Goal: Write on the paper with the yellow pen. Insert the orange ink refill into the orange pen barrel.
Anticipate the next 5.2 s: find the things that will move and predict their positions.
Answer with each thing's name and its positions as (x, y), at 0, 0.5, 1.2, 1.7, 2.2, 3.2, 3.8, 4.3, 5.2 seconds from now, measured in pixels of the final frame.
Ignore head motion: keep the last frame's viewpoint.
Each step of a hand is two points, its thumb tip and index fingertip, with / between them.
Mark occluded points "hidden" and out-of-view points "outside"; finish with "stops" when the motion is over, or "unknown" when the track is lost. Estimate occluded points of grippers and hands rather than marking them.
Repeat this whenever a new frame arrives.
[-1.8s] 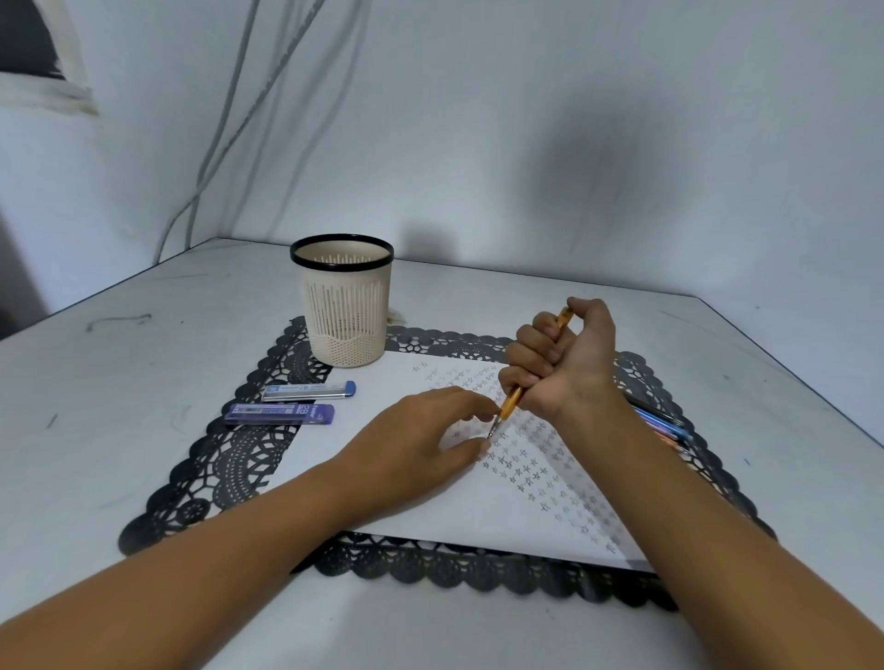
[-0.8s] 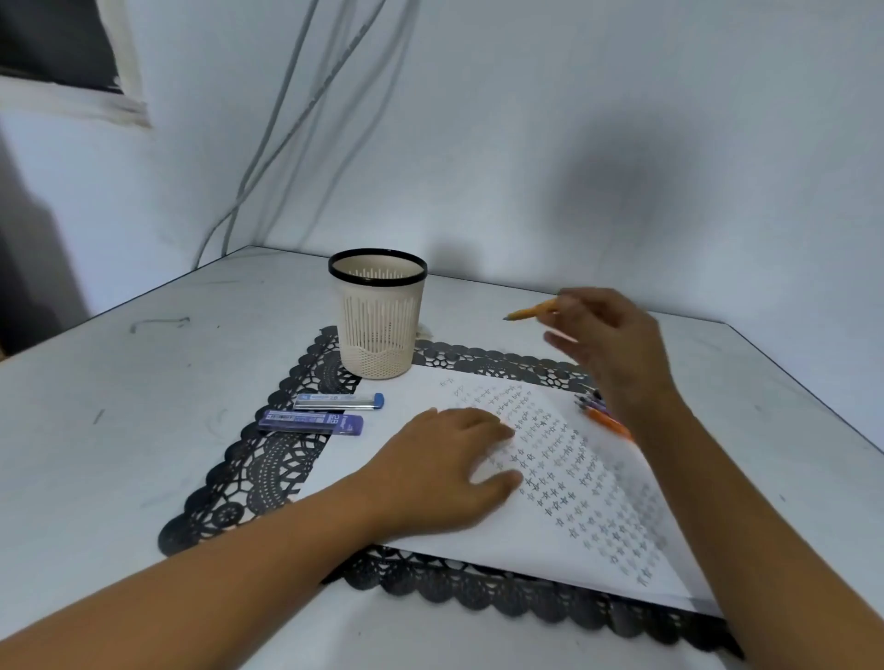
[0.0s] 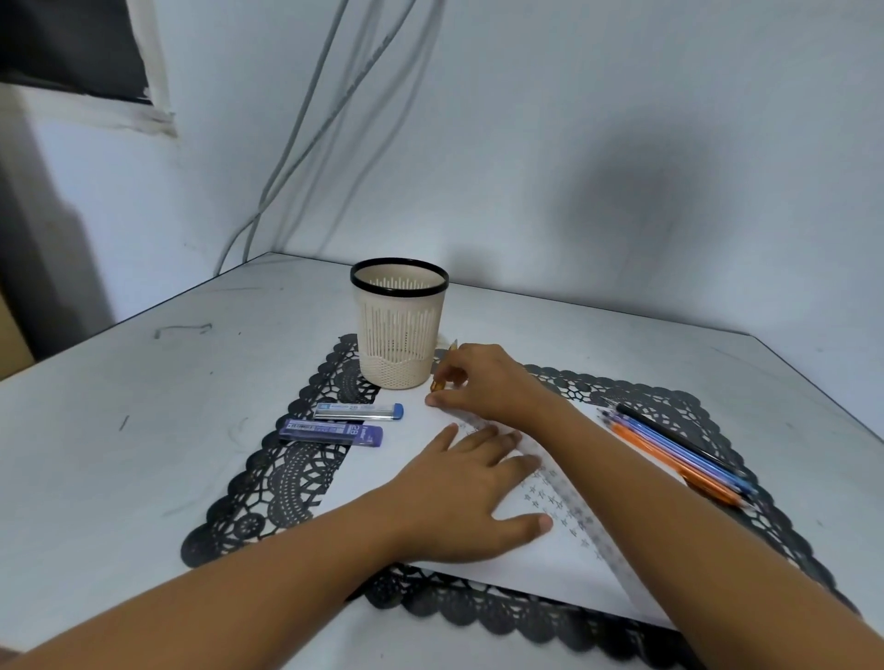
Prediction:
orange mechanical pencil: (673, 464) (673, 464) (657, 445) (638, 444) (595, 499) (568, 430) (562, 472) (561, 474) (564, 505)
left hand: (545, 513)/(541, 447) (546, 512)/(541, 446) (548, 515)/(550, 448) (546, 480)/(553, 415) (530, 471)/(546, 428) (501, 413)/(510, 402) (507, 443)/(519, 439) (517, 460)/(522, 446) (514, 409)/(522, 375)
right hand: (423, 395)/(432, 379) (448, 379)/(452, 359) (646, 432)/(641, 428) (605, 425)/(598, 414) (524, 459)/(547, 457) (606, 399)/(595, 416) (621, 437)/(617, 440) (605, 452)/(607, 450) (605, 417)/(610, 406)

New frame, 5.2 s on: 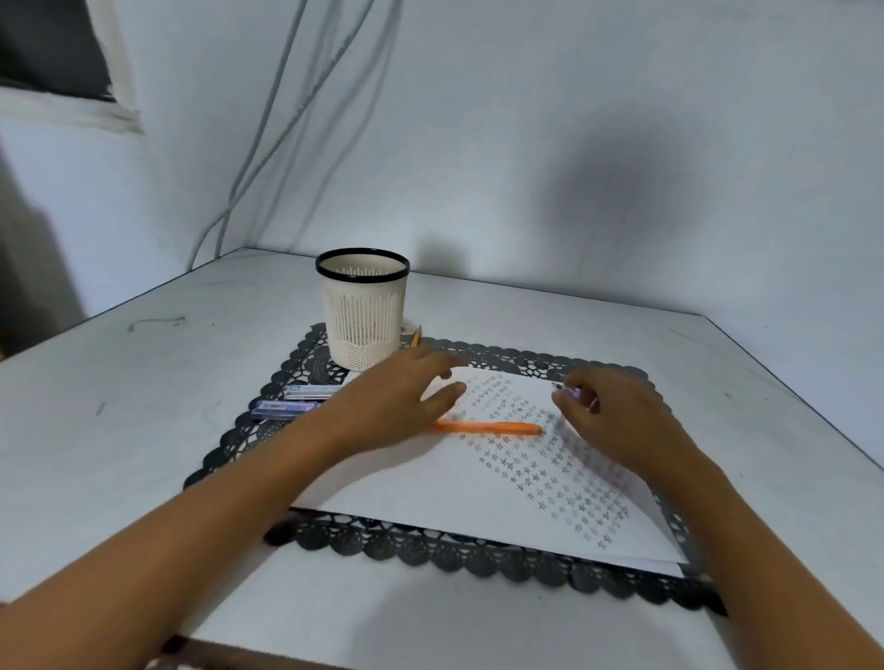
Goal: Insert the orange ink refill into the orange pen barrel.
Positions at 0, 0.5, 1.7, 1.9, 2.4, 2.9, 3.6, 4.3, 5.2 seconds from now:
clear lead case with blue cap: (314, 391) (325, 393) (471, 382) (499, 394) (496, 393) (488, 390) (465, 412) (466, 415) (476, 386)
left hand: (466, 381)/(475, 352) (325, 388)/(334, 380) (489, 379)/(493, 371) (513, 392)/(506, 385) (496, 387)/(487, 415) (493, 387)/(488, 386) (473, 399)/(479, 396) (476, 402)/(481, 401) (478, 373)/(484, 380)
right hand: (552, 387)/(559, 378) (552, 377)/(557, 369) (506, 378)/(489, 370) (515, 383)/(506, 378) (522, 391)/(503, 386) (516, 389)/(504, 396) (486, 440)/(475, 445) (483, 444)/(471, 453) (511, 403)/(508, 405)

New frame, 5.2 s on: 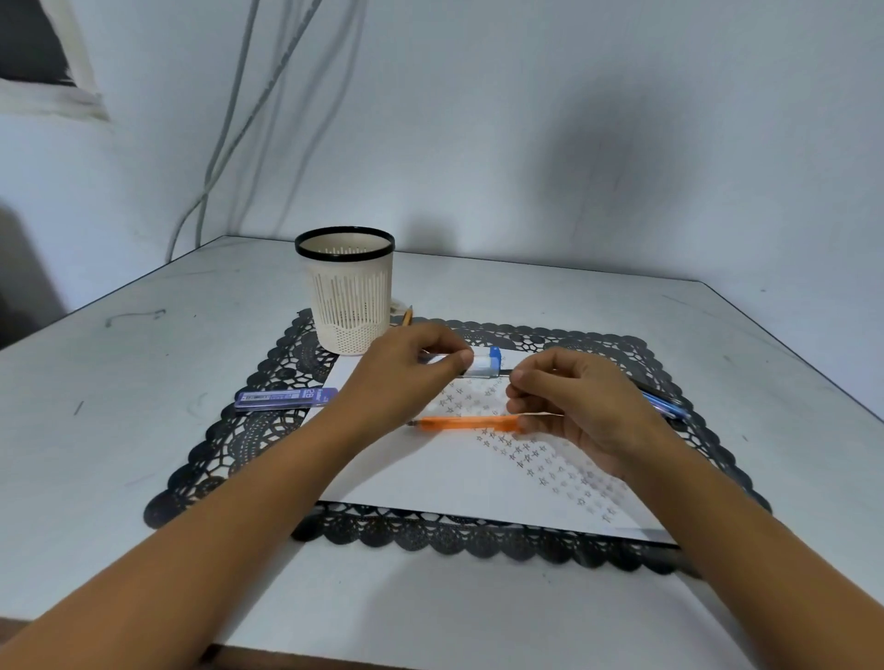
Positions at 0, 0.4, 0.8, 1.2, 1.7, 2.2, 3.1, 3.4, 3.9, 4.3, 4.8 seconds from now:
thin pencil lead refill: hidden hidden (512, 366) (515, 364) (512, 363) (516, 360) (523, 364) (522, 361) (523, 361) (565, 356) (548, 392)
right hand: (507, 379)/(505, 381) (517, 359)/(510, 374) (528, 356)/(516, 377) (531, 358)/(520, 375) (522, 363)/(515, 364) (530, 355)/(525, 364) (537, 354)/(534, 378) (538, 353)/(530, 366) (538, 355)/(529, 359) (578, 334)/(570, 339) (574, 384)/(575, 393)

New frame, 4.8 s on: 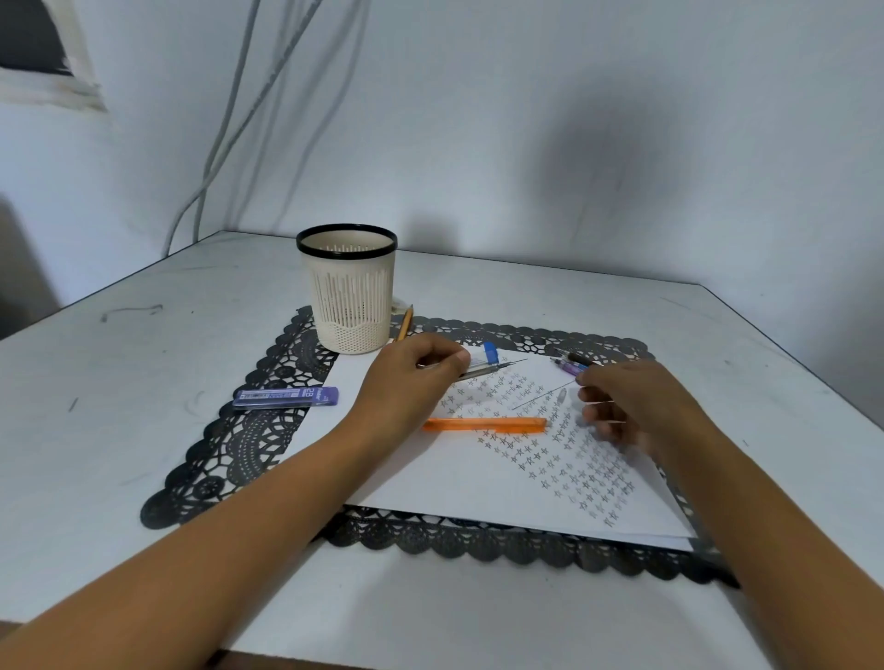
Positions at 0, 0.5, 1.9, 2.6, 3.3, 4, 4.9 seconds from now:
orange mechanical pencil: (479, 424) (479, 424) (479, 424) (479, 424) (479, 424) (479, 424) (510, 427)
clear lead case with blue cap: (472, 362) (474, 362) (500, 355) (519, 384) (488, 358) (313, 363) (309, 371)
thin pencil lead refill: (550, 394) (540, 408) (539, 422) stops
left hand: (468, 347)/(474, 351) (469, 348)/(476, 353) (496, 366)/(512, 363) (518, 386)/(536, 387) (494, 365)/(498, 344) (316, 371)/(321, 365) (506, 424)/(502, 406)
right hand: (576, 387)/(577, 395) (579, 410)/(577, 422) (527, 338)/(510, 328) (551, 344)/(503, 337) (536, 345)/(518, 334) (533, 375)/(526, 376) (535, 375)/(529, 376)

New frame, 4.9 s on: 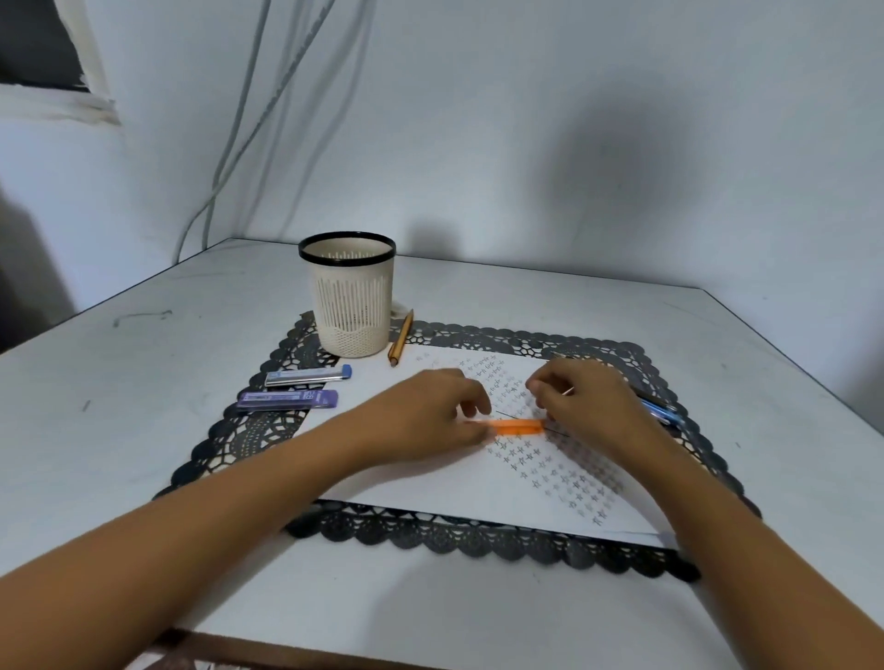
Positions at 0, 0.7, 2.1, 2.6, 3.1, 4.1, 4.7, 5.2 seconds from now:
orange mechanical pencil: (497, 427) (456, 380) (467, 377) stops
thin pencil lead refill: (522, 420) (518, 413) (547, 338) (562, 326) (550, 332) (546, 334) (521, 348) hidden
left hand: (499, 425)/(496, 408) (451, 382)/(456, 381) (464, 383)/(468, 384) stops
right hand: (529, 378)/(523, 379) (521, 405)/(516, 403) (549, 337)/(545, 335) (562, 326)/(557, 325) (554, 332)/(550, 330) (551, 334)/(546, 332) (529, 349)/(524, 346) (531, 345)/(516, 350)

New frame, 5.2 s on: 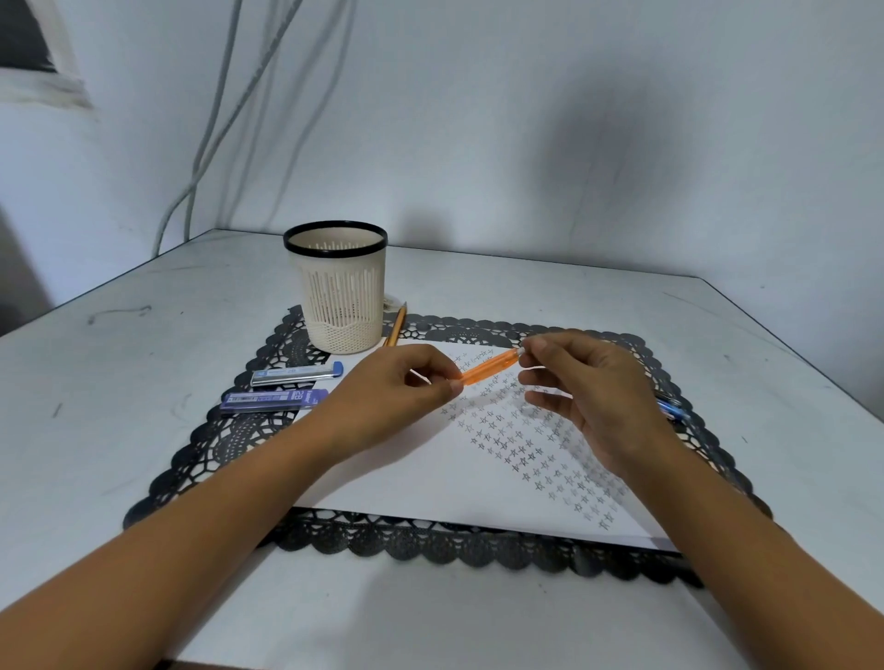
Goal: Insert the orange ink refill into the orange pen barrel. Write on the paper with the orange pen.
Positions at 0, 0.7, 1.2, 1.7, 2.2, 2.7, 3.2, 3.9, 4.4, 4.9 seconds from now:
orange mechanical pencil: (468, 377) (468, 376) (468, 381) (470, 382) (471, 384) (479, 388) (493, 376) (590, 382) (603, 397) (605, 394)
small clear pencil end cap: hidden hidden (537, 348) (527, 354) (525, 361) (536, 348) (547, 336) (640, 319) (661, 334) (661, 330)
left hand: (463, 382)/(467, 381) (464, 382)/(469, 383) (465, 387)/(470, 388) (468, 387)/(470, 389) (467, 388)/(472, 387) (472, 392)/(479, 388) (481, 386)/(483, 380) (483, 439)/(493, 399) stops
right hand: (533, 340)/(517, 345) (547, 383)/(545, 372) (539, 344)/(532, 337) (533, 349)/(526, 340) (528, 355)/(523, 347) (521, 348)/(522, 368) (532, 339)/(513, 345) (642, 308)/(607, 321) (653, 321)/(637, 354) (657, 315)/(635, 351)

